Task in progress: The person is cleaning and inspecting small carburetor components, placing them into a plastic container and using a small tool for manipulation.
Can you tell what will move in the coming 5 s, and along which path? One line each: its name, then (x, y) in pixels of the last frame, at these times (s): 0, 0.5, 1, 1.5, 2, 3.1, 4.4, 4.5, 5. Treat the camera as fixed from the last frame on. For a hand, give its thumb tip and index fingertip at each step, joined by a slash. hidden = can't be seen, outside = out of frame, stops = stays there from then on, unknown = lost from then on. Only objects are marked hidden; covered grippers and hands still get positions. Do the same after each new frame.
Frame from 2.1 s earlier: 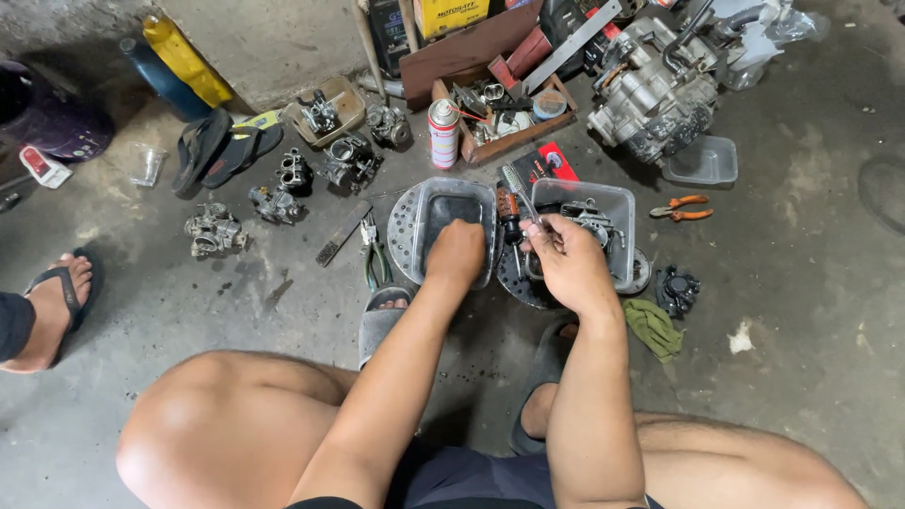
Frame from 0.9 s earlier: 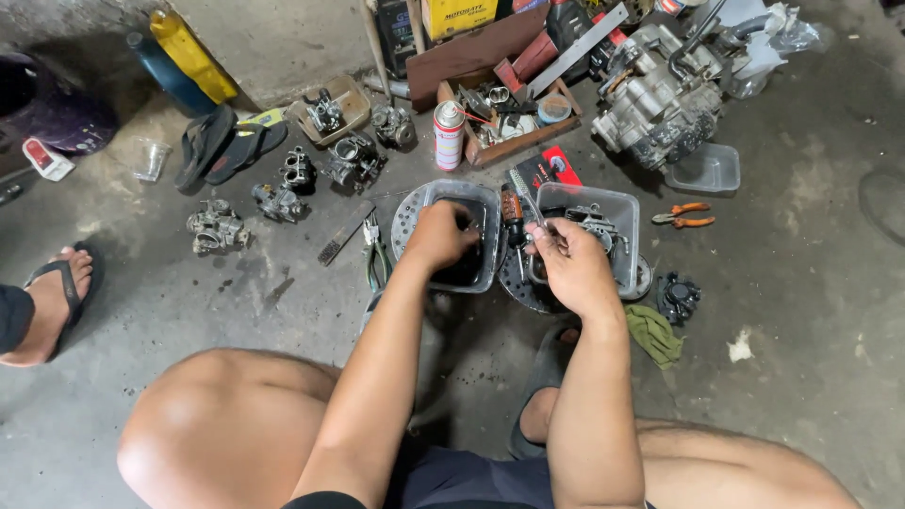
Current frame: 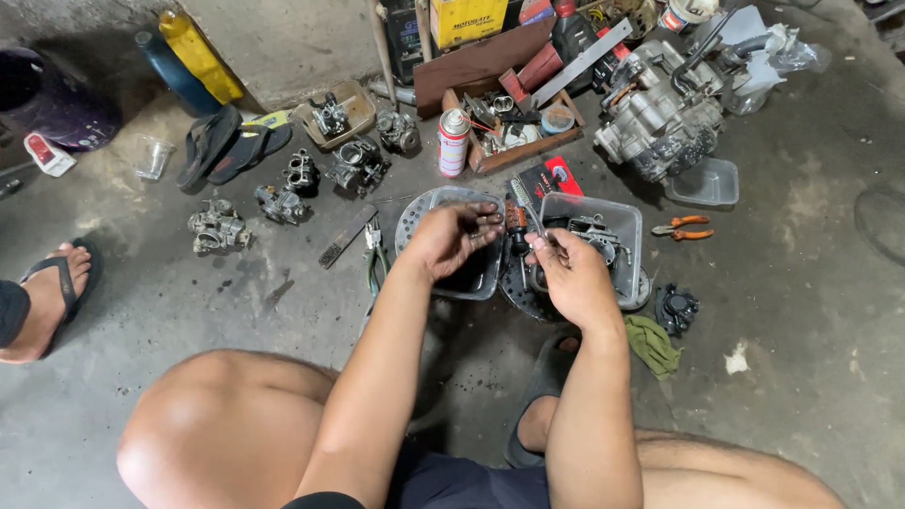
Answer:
small brass carburetor jet: (492, 219) (495, 221) (486, 211) (482, 215) hidden (479, 197) (495, 206) stops
left hand: (474, 214)/(491, 208) (473, 187)/(496, 208) (480, 197)/(490, 214) (483, 205)/(485, 210) (478, 227)/(488, 220) (472, 208)/(478, 194) (497, 216)/(489, 205) stops
right hand: (538, 244)/(529, 241) (545, 244)/(537, 241) (548, 245)/(540, 240) (547, 246)/(540, 241) (544, 248)/(537, 245) (539, 249)/(531, 247) (540, 256)/(529, 248) (549, 258)/(541, 251) (554, 255)/(548, 240)

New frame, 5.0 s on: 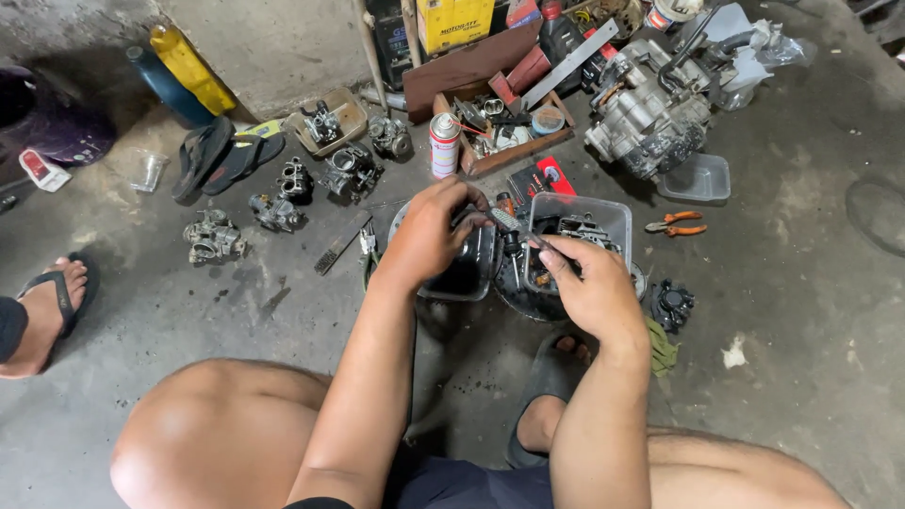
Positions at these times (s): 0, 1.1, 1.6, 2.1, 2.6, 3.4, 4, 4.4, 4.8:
clear-handled toothbrush: (530, 238) (553, 221) (536, 223) (520, 228) (525, 222) (527, 225) (525, 229) (530, 226) (523, 231)
small brass carburetor jet: (484, 212) (475, 199) (485, 191) (472, 193) (477, 190) (479, 191) (474, 189) (480, 193) (491, 206)
left hand: (486, 221)/(481, 210) (470, 202)/(477, 204) (475, 191)/(482, 186) (471, 193)/(471, 198) (480, 192)/(478, 193) (483, 193)/(479, 191) (479, 189)/(482, 188) (488, 200)/(477, 192) (503, 213)/(485, 202)
right hand: (544, 256)/(538, 240) (563, 245)/(553, 239) (547, 245)/(539, 238) (531, 250)/(523, 243) (538, 243)/(531, 237) (537, 246)/(524, 239) (539, 252)/(531, 246) (544, 248)/(532, 242) (533, 253)/(519, 247)

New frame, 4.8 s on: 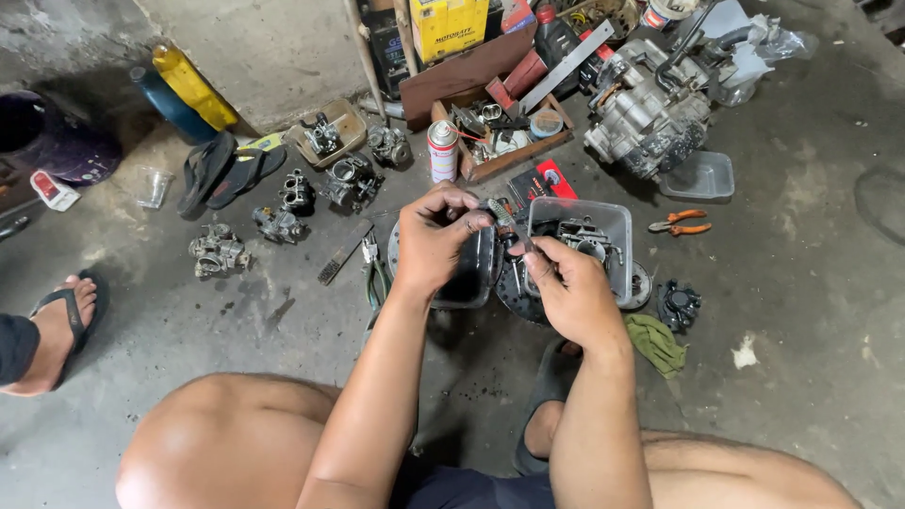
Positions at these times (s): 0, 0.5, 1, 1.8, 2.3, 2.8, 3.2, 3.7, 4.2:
clear-handled toothbrush: (520, 236) (534, 234) (521, 238) (530, 242) (570, 221) (575, 221) (566, 224) (538, 224) (525, 230)
small brass carburetor jet: (486, 212) (478, 205) (476, 202) (493, 216) (511, 220) (525, 226) (522, 228) (492, 203) (483, 199)
left hand: (498, 219)/(480, 208) (486, 212)/(476, 206) (471, 202)/(478, 205) (500, 222)/(490, 213) (504, 215)/(513, 212) (524, 237)/(514, 223) (524, 239)/(517, 225) (491, 210)/(487, 203) (483, 204)/(478, 197)
right hand: (531, 257)/(517, 252) (544, 256)/(529, 251) (532, 259)/(520, 255) (543, 264)/(532, 251) (529, 244)/(524, 234) (533, 236)/(533, 229) (527, 243)/(529, 235) (523, 245)/(521, 237) (540, 243)/(517, 247)

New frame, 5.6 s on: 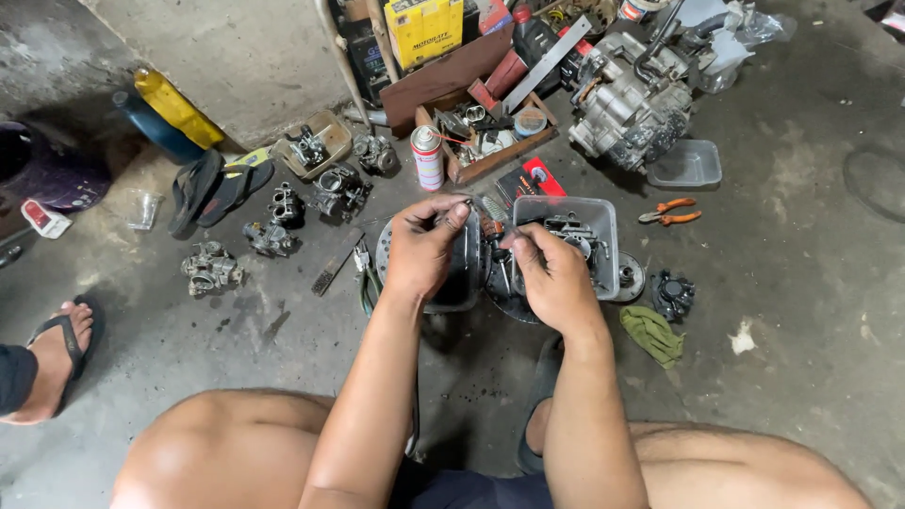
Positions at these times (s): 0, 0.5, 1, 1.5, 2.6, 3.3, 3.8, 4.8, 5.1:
clear-handled toothbrush: (511, 230) (521, 234) (594, 210) (610, 214) (517, 230) (475, 212) (487, 196) (487, 217) (508, 220)
small brass carburetor jet: (468, 202) (471, 202) (540, 234) hidden hidden hidden hidden hidden hidden
small dark metal carburetor screw: hidden hidden hidden hidden (454, 218) (463, 228) (471, 212) (455, 204) (461, 199)
left hand: (473, 206)/(468, 198) (473, 208)/(468, 199) (538, 244)/(535, 235) (535, 280)/(540, 271) (439, 202)/(452, 201) (464, 203)/(475, 211) (468, 214)/(466, 207) (458, 208)/(456, 193) (461, 205)/(454, 191)
right hand: (520, 240)/(504, 243) (530, 243)/(525, 245) (602, 229)/(577, 231) (611, 232)/(585, 233) (523, 245)/(507, 247) (460, 244)/(472, 229) (479, 222)/(480, 215) (498, 230)/(493, 226) (515, 231)/(513, 226)

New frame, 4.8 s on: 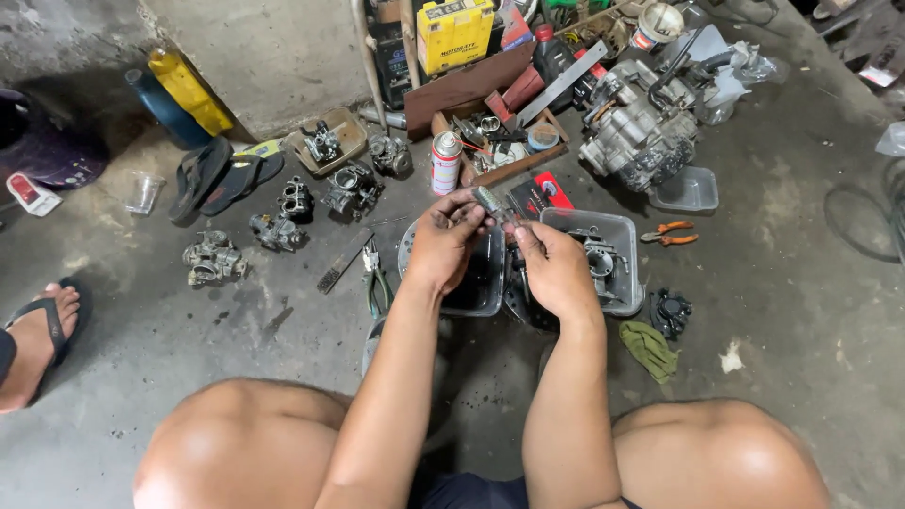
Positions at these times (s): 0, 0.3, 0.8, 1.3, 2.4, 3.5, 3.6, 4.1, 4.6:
clear-handled toothbrush: (511, 219) (531, 223) (528, 227) (540, 240) (538, 235) (543, 227) (530, 230) (533, 242) (545, 240)
small dark metal carburetor screw: (478, 205) (485, 200) (489, 203) (493, 211) (493, 208) (498, 219) stops
left hand: (481, 209)/(479, 195) (485, 206)/(478, 192) (491, 210)/(488, 189) (490, 217)/(494, 202) (487, 214)/(501, 194) (492, 227)/(509, 209) (493, 227)/(507, 213) (493, 229)/(494, 215) (496, 227)/(492, 213)
right hand: (522, 232)/(514, 228) (538, 234)/(534, 229) (537, 239)/(531, 234) (549, 248)/(542, 244) (549, 250)/(541, 247) (549, 239)/(542, 233) (537, 242)/(530, 236) (541, 255)/(536, 248) (556, 248)/(547, 242)

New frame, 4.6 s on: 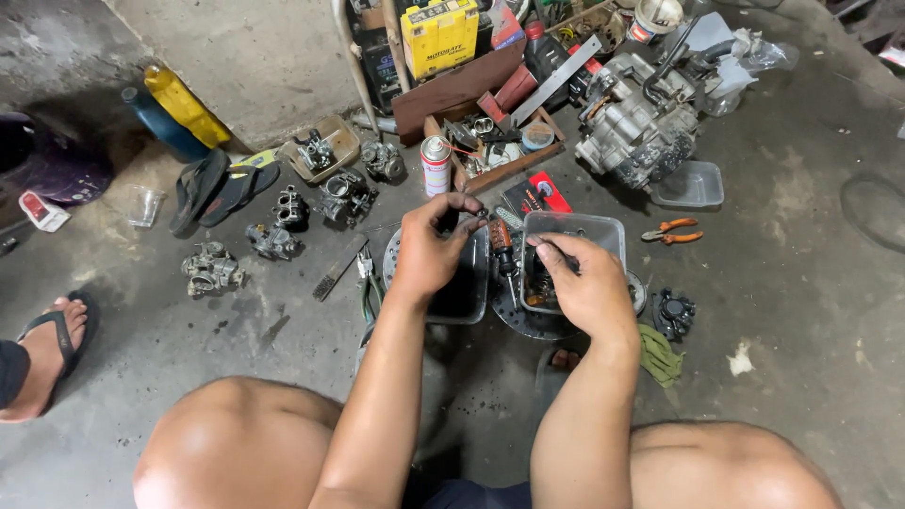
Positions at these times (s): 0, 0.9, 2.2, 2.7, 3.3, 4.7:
left hand: (482, 226)/(477, 212) (484, 227)/(468, 208) (480, 217)/(462, 211) (479, 219)/(465, 212) (471, 208)/(454, 204) (475, 205)/(473, 196)

